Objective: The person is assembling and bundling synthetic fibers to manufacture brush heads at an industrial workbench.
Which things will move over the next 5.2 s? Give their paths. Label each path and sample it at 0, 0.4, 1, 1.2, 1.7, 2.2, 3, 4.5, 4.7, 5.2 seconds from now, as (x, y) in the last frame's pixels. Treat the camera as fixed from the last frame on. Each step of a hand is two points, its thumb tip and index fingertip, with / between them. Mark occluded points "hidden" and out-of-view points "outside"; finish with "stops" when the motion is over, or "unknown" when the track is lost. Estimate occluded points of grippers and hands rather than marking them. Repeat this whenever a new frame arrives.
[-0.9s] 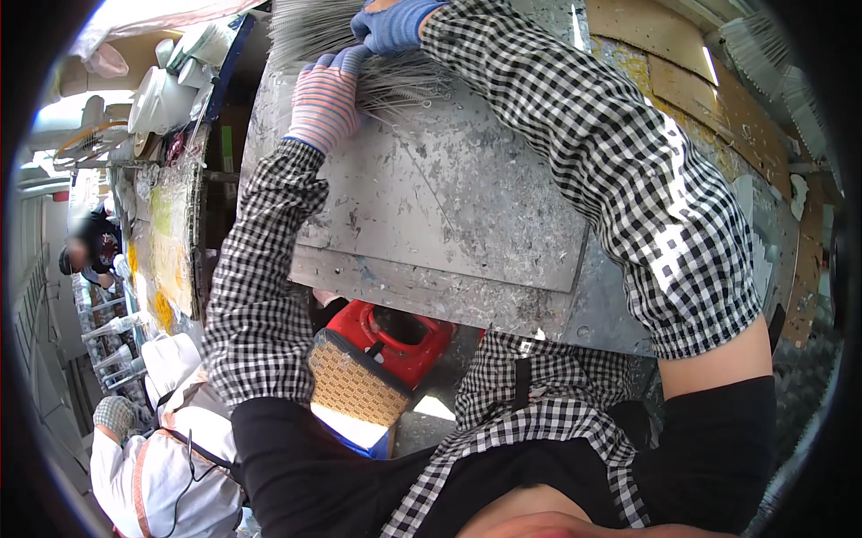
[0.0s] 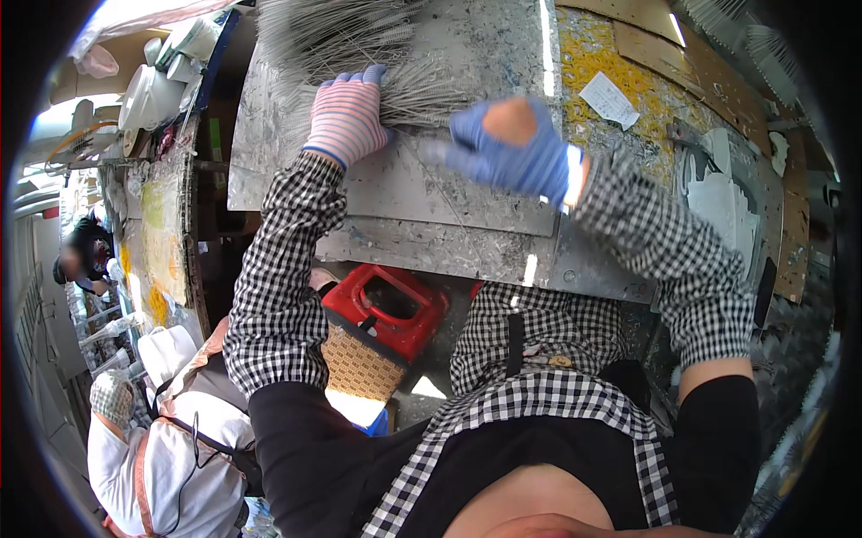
bundle of thin wire brushes: (370, 102) (374, 132) (363, 139) (394, 183) (415, 228) (417, 218) (413, 210) (592, 300) (572, 321) (555, 311)
large pile of thin wire brushes: (330, 30) (330, 30) (328, 33) (321, 54) (331, 55) (326, 56) (377, 42) stops
single thin wire brush: hidden hidden hidden hidden hidden hidden hidden hidden (662, 275) (690, 242)
left hand: (381, 119)/(377, 80) (381, 153)/(374, 119) (363, 149)/(365, 111) (399, 198)/(403, 154) (421, 220)/(424, 191) (429, 207)/(436, 185) (415, 210)/(427, 188) (625, 292)/(628, 242) (601, 320)/(600, 286) (583, 309)/(578, 274)
right hand: (437, 157)/(461, 141) (521, 196)/(526, 190) (340, 99)/(333, 94) (360, 83)/(344, 78) (351, 166)/(347, 148) (356, 40)/(361, 44) (443, 47)/(427, 37) (664, 289)/(679, 266) (709, 227)/(699, 202) (685, 236)/(667, 216)

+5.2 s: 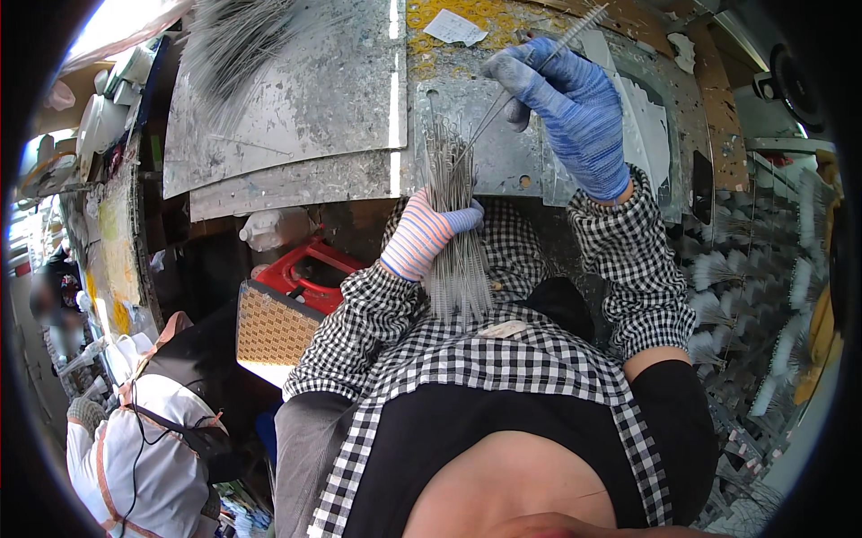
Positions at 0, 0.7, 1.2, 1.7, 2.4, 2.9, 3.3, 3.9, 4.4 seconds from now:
bundle of thin wire brushes: (453, 226) (401, 173) (345, 154) (342, 130) (327, 106) (376, 98) (372, 130) (470, 220) (459, 238)
single thin wire brush: hidden hidden hidden hidden (565, 154) (521, 169) (604, 153) hidden hidden
left hand: (480, 216)/(471, 186) (363, 137)/(380, 118) (276, 145)/(289, 126) (288, 134)/(310, 112) (271, 114)/(282, 96) (313, 87)/(327, 74) (384, 106)/(384, 86) (494, 213)/(485, 190) (486, 252)/(484, 206)
right hand: (512, 69)/(492, 65) (473, 157)/(452, 129) (453, 176)/(454, 160) (422, 151)/(421, 131) (608, 63)/(593, 51) (509, 106)/(510, 88) (695, 88)/(672, 80) (480, 154)/(467, 124) (486, 190)/(480, 174)

